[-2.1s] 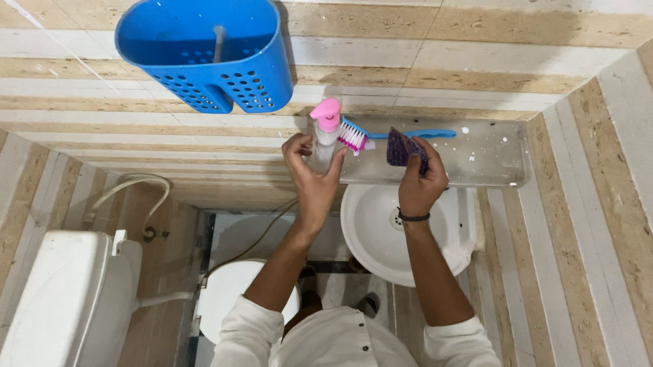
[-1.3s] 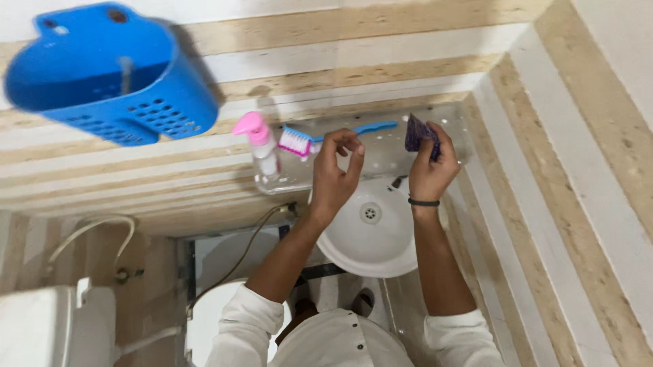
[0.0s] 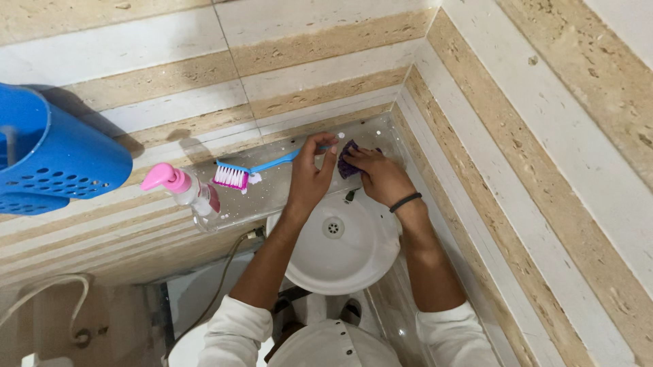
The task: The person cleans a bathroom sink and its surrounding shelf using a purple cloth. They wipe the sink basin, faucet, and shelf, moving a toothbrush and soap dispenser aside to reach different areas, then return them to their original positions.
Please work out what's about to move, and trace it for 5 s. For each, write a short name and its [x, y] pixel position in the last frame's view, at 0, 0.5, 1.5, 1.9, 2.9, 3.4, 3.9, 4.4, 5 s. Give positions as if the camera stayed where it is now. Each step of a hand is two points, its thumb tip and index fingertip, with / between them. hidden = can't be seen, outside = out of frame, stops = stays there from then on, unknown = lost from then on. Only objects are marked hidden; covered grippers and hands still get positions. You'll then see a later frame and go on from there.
purple scrubbing cloth: [350, 159] [353, 139] [362, 123] [366, 147] [377, 160] [369, 177] [352, 190] [322, 198] [294, 207]
left hand: [334, 148]/[331, 136] [334, 149]/[332, 137] [329, 150]/[330, 140] [328, 155]/[328, 143] [338, 178]/[339, 165] [329, 191]/[330, 178] [313, 200]/[313, 187] [281, 208]/[280, 196] [241, 225]/[240, 214]
right hand: [367, 175]/[345, 155] [368, 157]/[352, 132] [372, 140]/[373, 117] [374, 160]/[368, 141] [390, 175]/[388, 154] [380, 195]/[380, 175] [360, 208]/[360, 183] [331, 217]/[328, 192] [302, 227]/[297, 204]

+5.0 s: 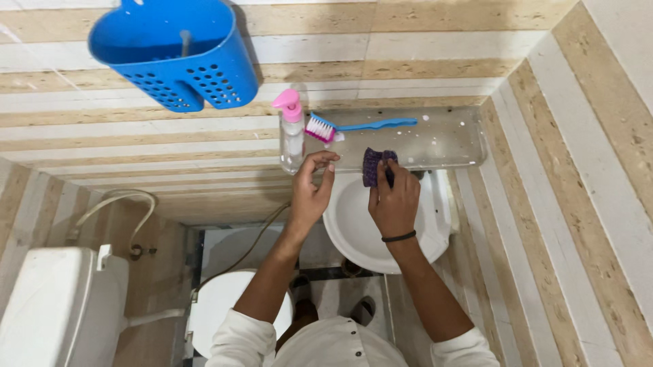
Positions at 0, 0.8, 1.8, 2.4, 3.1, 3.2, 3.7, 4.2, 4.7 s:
purple scrubbing cloth: [377, 166] [327, 169] [312, 172] [350, 168] [431, 177] [448, 176] [457, 177] [454, 176] [433, 178]
left hand: [331, 166]/[333, 155] [295, 167]/[295, 156] [286, 166]/[288, 156] [325, 162]/[326, 151] [394, 159]/[397, 149] [402, 159]/[405, 148] [422, 156]/[425, 147] [421, 155]/[424, 146] [405, 156]/[408, 145]
right hand: [377, 186]/[381, 163] [331, 187]/[326, 166] [321, 185]/[308, 171] [355, 177]/[344, 167] [432, 197]/[432, 170] [446, 192]/[452, 172] [448, 183]/[459, 174] [453, 186]/[456, 173] [434, 187]/[435, 176]

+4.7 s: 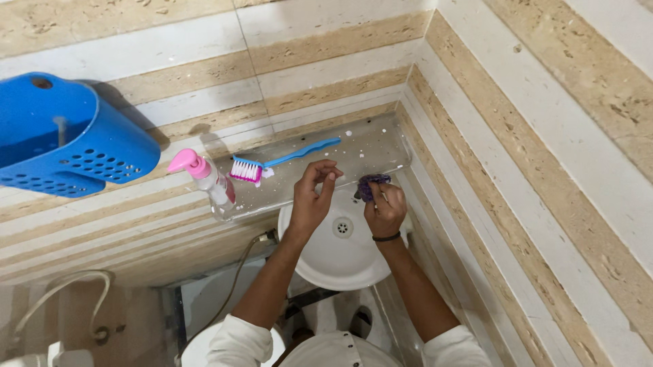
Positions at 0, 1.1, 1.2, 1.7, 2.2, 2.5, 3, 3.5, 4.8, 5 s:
purple scrubbing cloth: [370, 186] [337, 195] [335, 195] [310, 206] [307, 207] [299, 212] [309, 205] [315, 206] [301, 207] [292, 210]
left hand: [333, 174]/[333, 163] [290, 187]/[289, 176] [286, 188]/[284, 177] [267, 196]/[266, 185] [266, 198]/[265, 186] [270, 196]/[268, 184] [270, 194]/[268, 182] [273, 192]/[271, 181] [269, 193]/[267, 182] [263, 195]/[259, 184]
right hand: [374, 193]/[371, 183] [342, 206]/[335, 192] [338, 208]/[334, 193] [314, 215]/[301, 202] [310, 209]/[301, 202] [306, 210]/[296, 200] [321, 208]/[314, 200] [321, 207]/[316, 199] [303, 206]/[302, 200] [295, 209]/[291, 203]

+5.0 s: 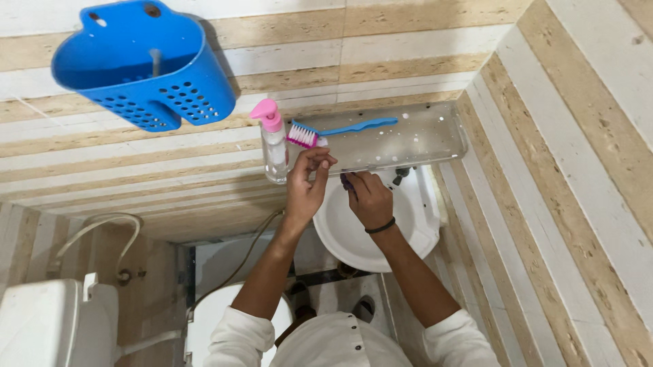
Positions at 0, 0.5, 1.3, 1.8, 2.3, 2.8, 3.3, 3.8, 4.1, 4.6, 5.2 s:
purple scrubbing cloth: [347, 182] [311, 189] [305, 188] [342, 183] [360, 182] [393, 182] [391, 179] [403, 178] [421, 175] [436, 174] [474, 168]
left hand: [326, 162]/[325, 150] [290, 173]/[289, 162] [288, 176]/[285, 164] [320, 170]/[318, 157] [336, 169]/[336, 157] [361, 166]/[362, 154] [379, 159]/[382, 148] [387, 158]/[389, 147] [396, 158]/[398, 147] [414, 159]/[417, 148] [433, 156]/[439, 144]
right hand: [349, 182]/[349, 175] [316, 189]/[311, 181] [311, 192]/[305, 181] [345, 184]/[342, 177] [362, 182]/[360, 177] [398, 185]/[396, 175] [392, 181]/[394, 172] [404, 180]/[403, 174] [421, 179]/[421, 170] [438, 178]/[438, 168] [472, 171]/[483, 160]

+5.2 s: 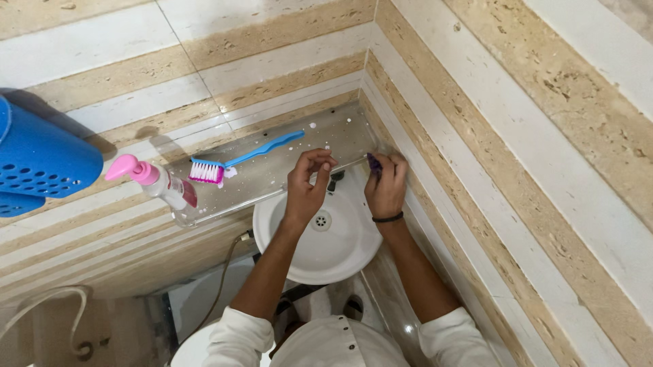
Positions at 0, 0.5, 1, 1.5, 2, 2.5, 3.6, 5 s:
purple scrubbing cloth: [374, 164] [360, 166] [347, 167] [314, 181] [290, 197] [306, 185] [254, 207] [260, 228]
left hand: [327, 164]/[328, 152] [321, 166]/[321, 155] [277, 172]/[286, 150] [243, 186]/[244, 156] [234, 196]/[240, 165] [234, 199]/[243, 168] [193, 222]/[205, 190] [201, 232]/[221, 203]
right hand: [375, 167]/[379, 155] [362, 169]/[364, 155] [348, 170]/[348, 159] [314, 186]/[311, 171] [293, 199]/[286, 186] [307, 187]/[303, 172] [256, 214]/[246, 197] [268, 215]/[268, 205]

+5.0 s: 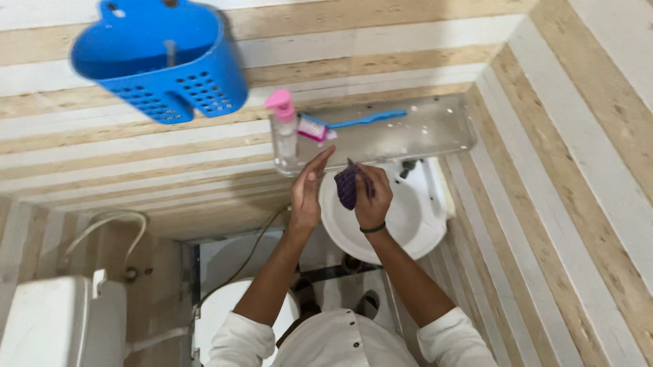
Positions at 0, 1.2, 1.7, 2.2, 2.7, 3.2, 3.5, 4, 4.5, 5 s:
purple scrubbing cloth: [348, 186] [398, 158] [366, 158] [338, 158] [321, 158] [349, 152] [364, 148] [389, 144] [409, 136] [433, 133]
left hand: [310, 171]/[328, 150] [354, 156]/[369, 137] [321, 156]/[336, 137] [294, 160]/[310, 138] [282, 162]/[299, 142] [306, 154]/[322, 134] [321, 147]/[336, 128] [354, 135]/[369, 119] [383, 127]/[396, 111] [403, 126]/[416, 112]
right hand: [358, 175]/[361, 166] [410, 171]/[407, 154] [381, 170]/[374, 153] [355, 170]/[346, 152] [341, 168]/[334, 155] [368, 166]/[358, 154] [382, 161]/[373, 152] [405, 159]/[398, 145] [425, 153]/[419, 138] [445, 154]/[440, 142]

